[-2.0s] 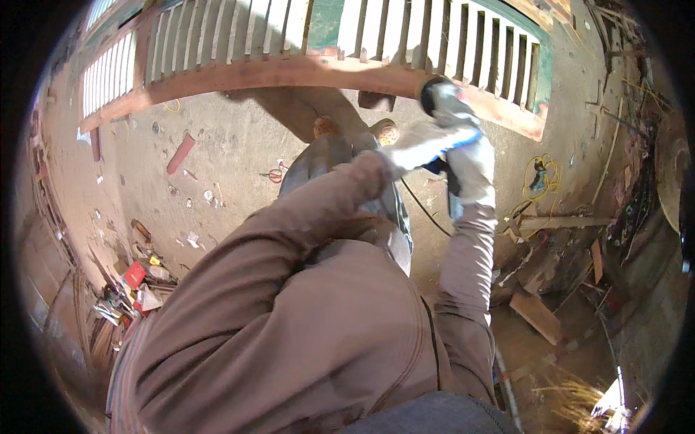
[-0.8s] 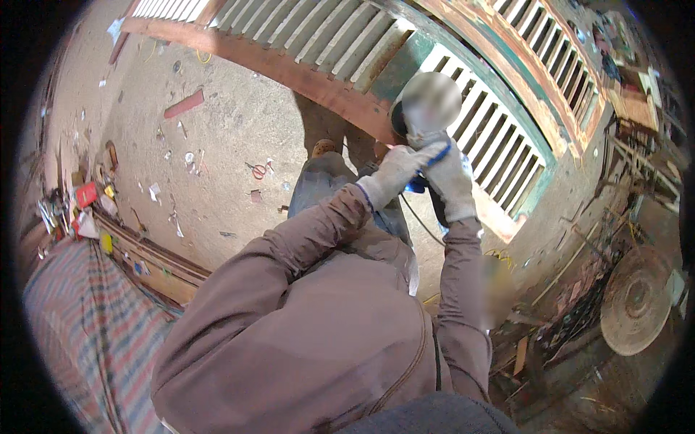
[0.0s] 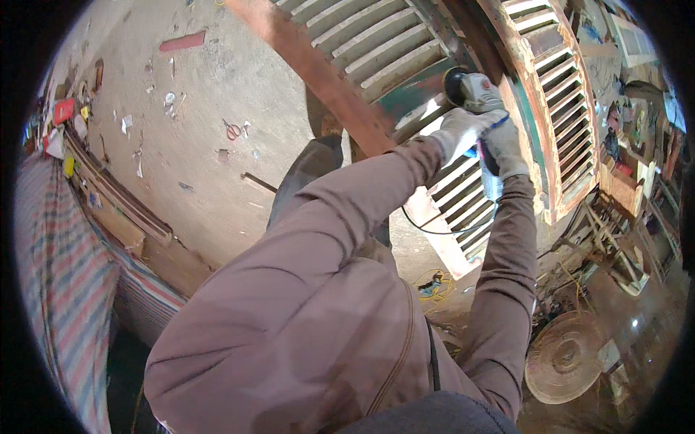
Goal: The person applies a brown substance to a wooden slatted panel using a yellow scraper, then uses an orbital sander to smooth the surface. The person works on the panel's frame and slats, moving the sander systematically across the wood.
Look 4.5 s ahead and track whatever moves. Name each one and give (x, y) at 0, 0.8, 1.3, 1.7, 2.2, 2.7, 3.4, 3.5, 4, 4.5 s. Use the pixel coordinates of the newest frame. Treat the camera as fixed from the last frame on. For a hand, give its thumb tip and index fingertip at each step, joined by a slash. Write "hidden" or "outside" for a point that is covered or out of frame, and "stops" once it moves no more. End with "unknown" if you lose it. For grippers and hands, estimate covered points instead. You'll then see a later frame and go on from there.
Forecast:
grey and blue corded disc sander: (483, 111) (467, 102) (428, 128) (480, 101) (461, 109) (485, 106) (447, 124) (466, 120) (498, 106) (440, 121)
left hand: (501, 116)/(491, 123) (485, 105)/(477, 109) (445, 135)/(441, 136) (498, 109)/(488, 115) (476, 113)/(470, 114) (505, 117)/(493, 122) (464, 133)/(460, 131) (482, 129)/(476, 126) (518, 114)/(505, 119) (459, 129)/(455, 132)
right hand: (488, 133)/(493, 127) (455, 111)/(459, 96) (423, 143)/(439, 126) (480, 134)/(490, 119) (454, 129)/(458, 114) (493, 141)/(496, 128) (438, 142)/(449, 123) (453, 137)/(459, 120) (499, 140)/(506, 129) (439, 140)/(453, 120)

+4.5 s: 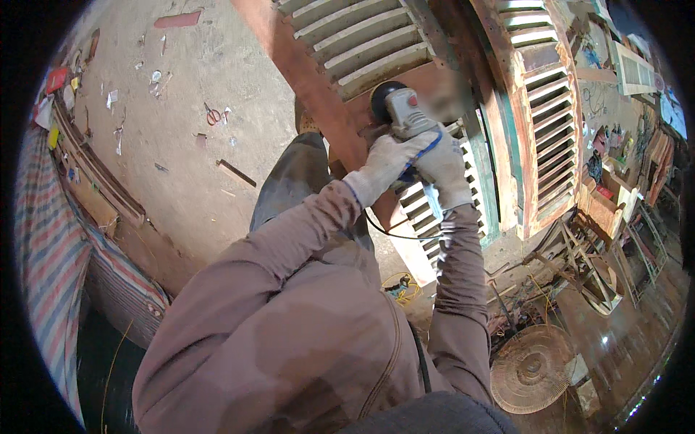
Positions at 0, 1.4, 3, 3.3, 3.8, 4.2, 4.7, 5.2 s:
grey and blue corded disc sander: (414, 126) (482, 123) (473, 170) (484, 220) (484, 255) (480, 222) (469, 162) (475, 191)
left hand: (432, 135)/(429, 138) (499, 132)/(480, 141) (487, 181)/(466, 181) (494, 234)/(471, 231) (497, 272)/(482, 267) (495, 239)/(476, 236) (483, 170)/(463, 174) (487, 205)/(467, 202)
right hand: (411, 145)/(428, 126) (475, 147)/(480, 142) (460, 165)/(465, 159) (473, 219)/(474, 219) (474, 252)/(469, 254) (462, 219)/(463, 221) (458, 154)/(463, 152) (465, 185)/(468, 184)

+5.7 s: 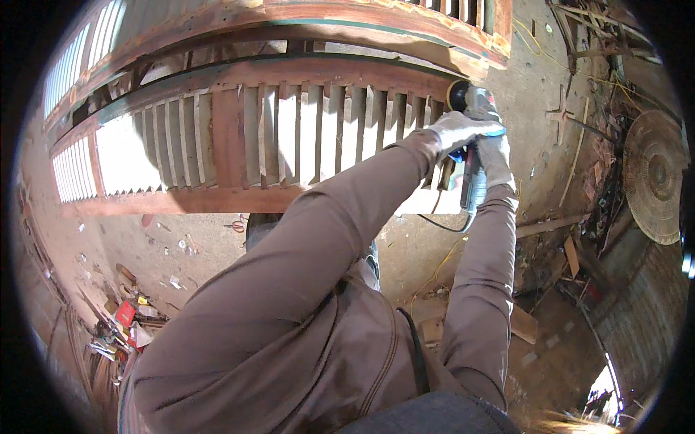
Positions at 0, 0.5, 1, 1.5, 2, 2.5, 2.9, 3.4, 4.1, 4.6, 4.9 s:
grey and blue corded disc sander: (481, 120) (379, 81) (245, 75) (409, 89) (492, 124) (414, 94) (249, 75) (200, 86) (278, 79) (153, 96) (127, 104)
left hand: (499, 129)/(487, 135) (393, 86)/(397, 93) (241, 74)/(263, 81) (420, 91)/(416, 111) (511, 135)/(499, 140) (423, 100)/(427, 102) (235, 78)/(264, 90) (187, 90)/(214, 93) (242, 89)/(273, 95) (132, 107)/(160, 108) (110, 112)/(140, 113)
right hand: (471, 121)/(477, 124) (367, 88)/(373, 82) (230, 94)/(253, 76) (397, 99)/(406, 96) (482, 128)/(484, 129) (412, 107)/(414, 104) (246, 86)/(252, 72) (197, 96)/(207, 81) (296, 95)/(303, 100) (154, 103)/(168, 90) (125, 117)/(139, 100)

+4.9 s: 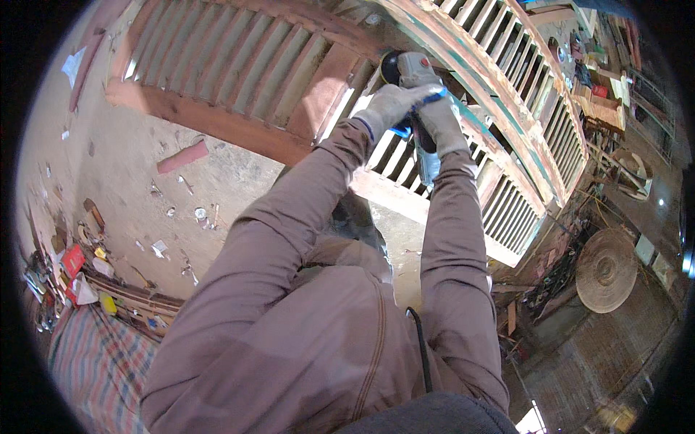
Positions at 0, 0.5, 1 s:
grey and blue corded disc sander: (421, 87) (460, 125) (454, 116)
left hand: (437, 91)/(420, 106) (478, 139)/(455, 141) (470, 123)/(452, 131)
right hand: (406, 92)/(413, 87) (448, 129)/(453, 122) (443, 122)/(447, 118)

